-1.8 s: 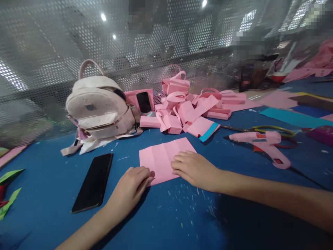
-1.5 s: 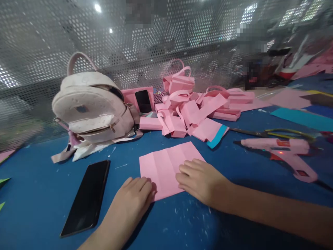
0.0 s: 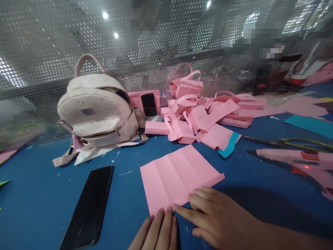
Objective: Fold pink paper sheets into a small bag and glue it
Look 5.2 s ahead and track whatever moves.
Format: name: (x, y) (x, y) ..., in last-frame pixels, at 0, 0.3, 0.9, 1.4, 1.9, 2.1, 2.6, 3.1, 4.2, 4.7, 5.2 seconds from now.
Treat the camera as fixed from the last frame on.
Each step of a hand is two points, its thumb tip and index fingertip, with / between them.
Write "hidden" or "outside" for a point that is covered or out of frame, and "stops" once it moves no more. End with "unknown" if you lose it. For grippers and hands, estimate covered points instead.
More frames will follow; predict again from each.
creased pink paper sheet: (178, 181) (178, 180) (178, 180) (183, 185) (183, 185) (183, 184) (181, 183) (190, 191) (189, 194) (185, 194) (187, 197)
right hand: (186, 233)/(173, 209) (203, 209)/(186, 193) (232, 195)/(221, 175) (218, 183)/(226, 191) (226, 184)/(221, 190) (225, 184)/(222, 190) (214, 203)/(213, 203) (184, 234)/(186, 229) (182, 229)/(183, 228) (241, 225)/(217, 206) (267, 212)/(239, 200)

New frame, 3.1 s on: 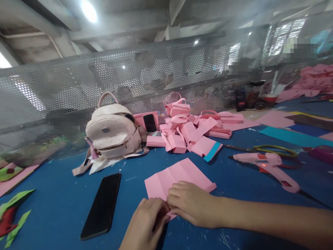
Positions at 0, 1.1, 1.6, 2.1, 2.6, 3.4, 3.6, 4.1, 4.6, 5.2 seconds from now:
creased pink paper sheet: (177, 183) (176, 185) (175, 188) (175, 189) (177, 188) (178, 199) (183, 201) (185, 199) (183, 190) (186, 205)
right hand: (172, 212)/(174, 210) (171, 209)/(172, 209) (211, 204)/(197, 194) (222, 190)/(211, 188) (192, 205)/(187, 207) (222, 198)/(216, 200) (239, 204)/(226, 205) (240, 199)/(227, 201) (205, 203)/(199, 206) (227, 204)/(217, 206)

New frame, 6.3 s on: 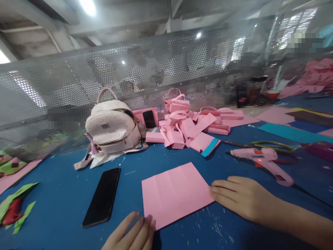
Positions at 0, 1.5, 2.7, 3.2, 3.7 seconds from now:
creased pink paper sheet: (175, 194) (172, 184) (168, 184) stops
left hand: (148, 237)/(155, 226) (170, 207)/(164, 206) unknown
right hand: (226, 194)/(212, 195) (212, 191)/(197, 172) (206, 219)/(183, 182) (203, 205)/(191, 166) (194, 190)/(190, 186)

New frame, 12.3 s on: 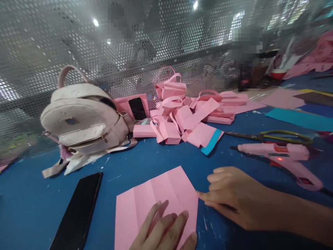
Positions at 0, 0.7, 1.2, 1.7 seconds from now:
creased pink paper sheet: (156, 212) (171, 207) (183, 228) outside
left hand: (183, 236)/(196, 229) outside/(200, 244) outside unknown
right hand: (209, 199)/(207, 206) (206, 207)/(203, 211) (218, 220)/(209, 213) (173, 232)/(181, 207)

